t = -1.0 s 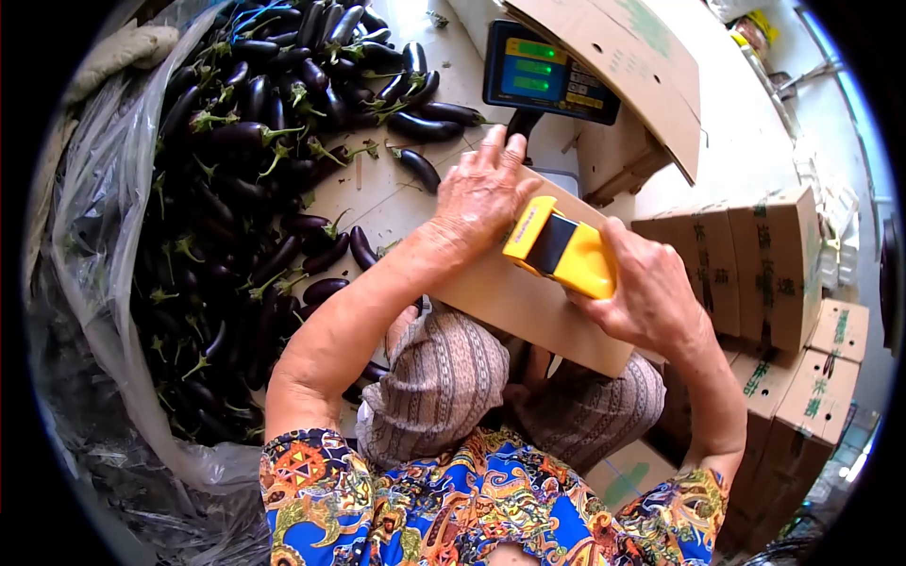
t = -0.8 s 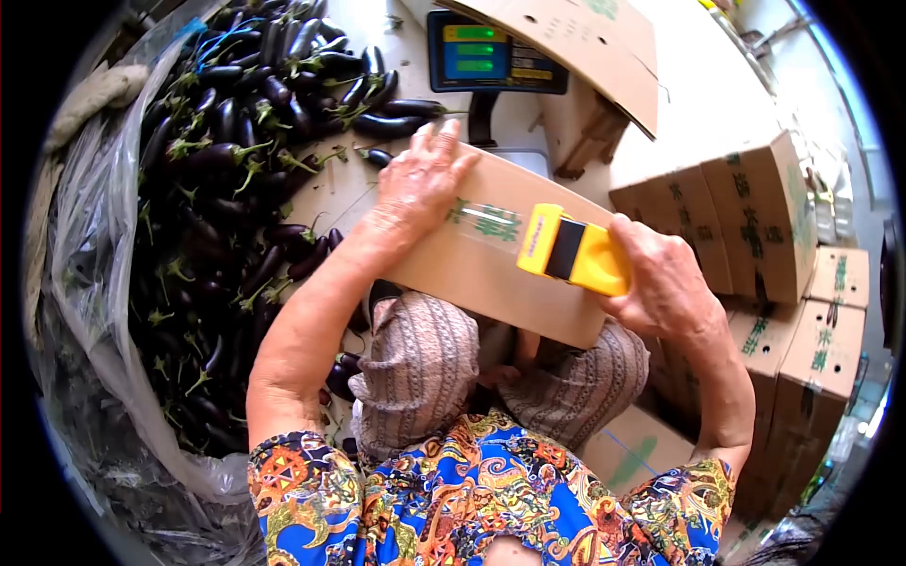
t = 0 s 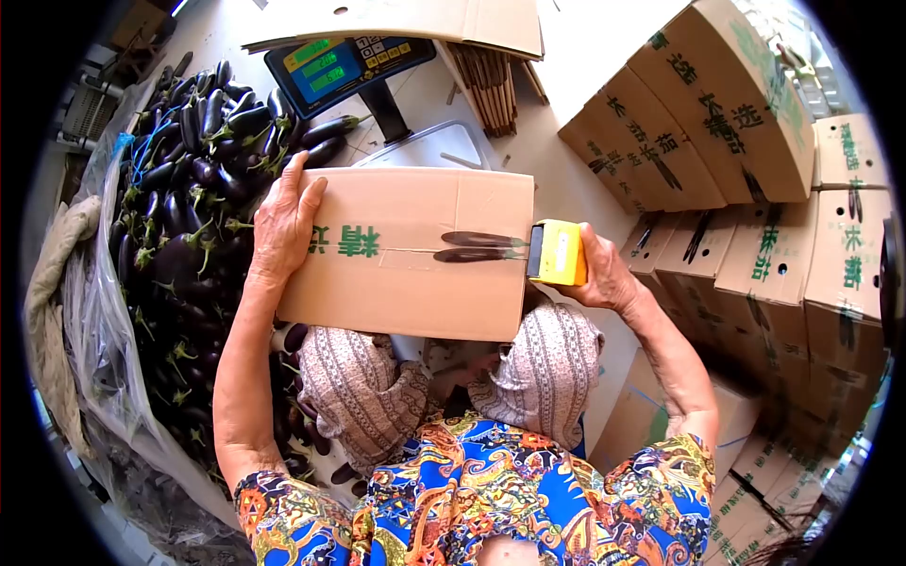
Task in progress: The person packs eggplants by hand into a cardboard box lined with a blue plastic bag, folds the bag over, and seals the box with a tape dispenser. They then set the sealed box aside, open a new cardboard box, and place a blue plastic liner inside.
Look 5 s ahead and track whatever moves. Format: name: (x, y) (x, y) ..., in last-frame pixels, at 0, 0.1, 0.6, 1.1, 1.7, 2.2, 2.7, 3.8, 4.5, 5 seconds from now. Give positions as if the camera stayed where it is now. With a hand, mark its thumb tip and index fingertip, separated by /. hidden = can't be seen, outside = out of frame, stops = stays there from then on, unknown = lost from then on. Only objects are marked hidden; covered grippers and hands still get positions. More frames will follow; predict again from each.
cardboard box with eggplant print: (408, 255) (412, 254) (418, 251) (423, 247) (449, 229) (384, 263) (394, 247) (447, 227) (430, 264) (437, 265)
yellow tape dispenser: (558, 253) (555, 253) (572, 272) (538, 258) (592, 302) stops
left hand: (321, 179)/(303, 152) (320, 178)/(305, 151) (320, 176)/(309, 154) (317, 178)/(308, 156) (312, 173)/(286, 146) (239, 215)/(265, 223) (257, 267)/(261, 252) (270, 303)/(257, 254) (329, 230)/(336, 225) (355, 226)/(365, 227)
right hand: (553, 276)/(566, 238) (548, 275)/(562, 235) (585, 288)/(592, 261) (541, 266)/(540, 257) (519, 180)/(519, 151) (488, 197)/(467, 203) (499, 358)/(490, 334) (490, 218)/(503, 210) (537, 219)/(563, 212) (512, 237)/(521, 220)

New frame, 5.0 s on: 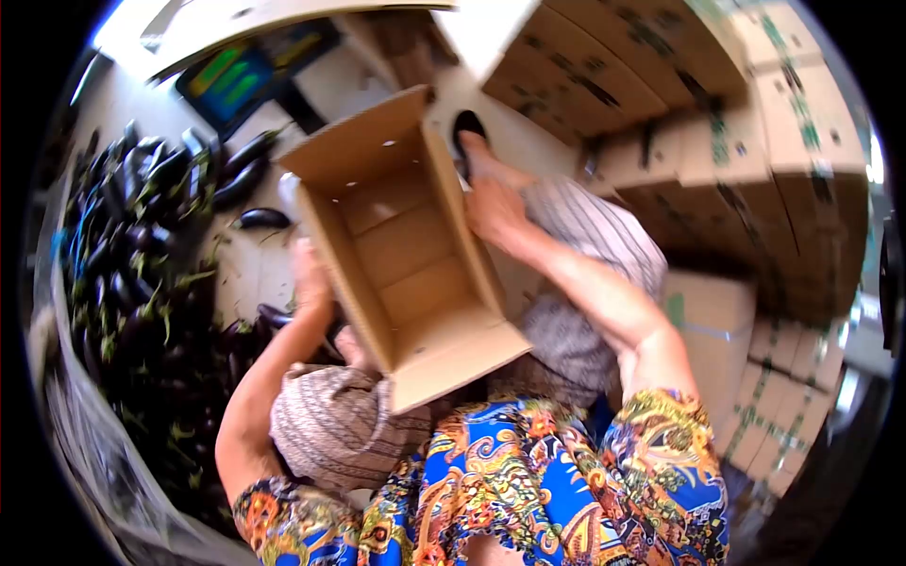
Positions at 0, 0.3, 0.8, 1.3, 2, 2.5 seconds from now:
cardboard box with eggplant print: (401, 252) (464, 249) stops
blue plastic bag: (616, 322) (616, 322) (566, 361) (570, 359) (666, 325) (305, 260)
left hand: (304, 240)/(315, 238) (239, 253)/(242, 244) (451, 305)/(449, 282) (505, 327)/(495, 297) (678, 316)/(668, 283) unknown
right hand: (471, 199)/(475, 179) (650, 254)/(651, 245) (568, 366)/(579, 361) (592, 362)/(595, 363) (601, 416)/(618, 393) (539, 289)/(591, 210)

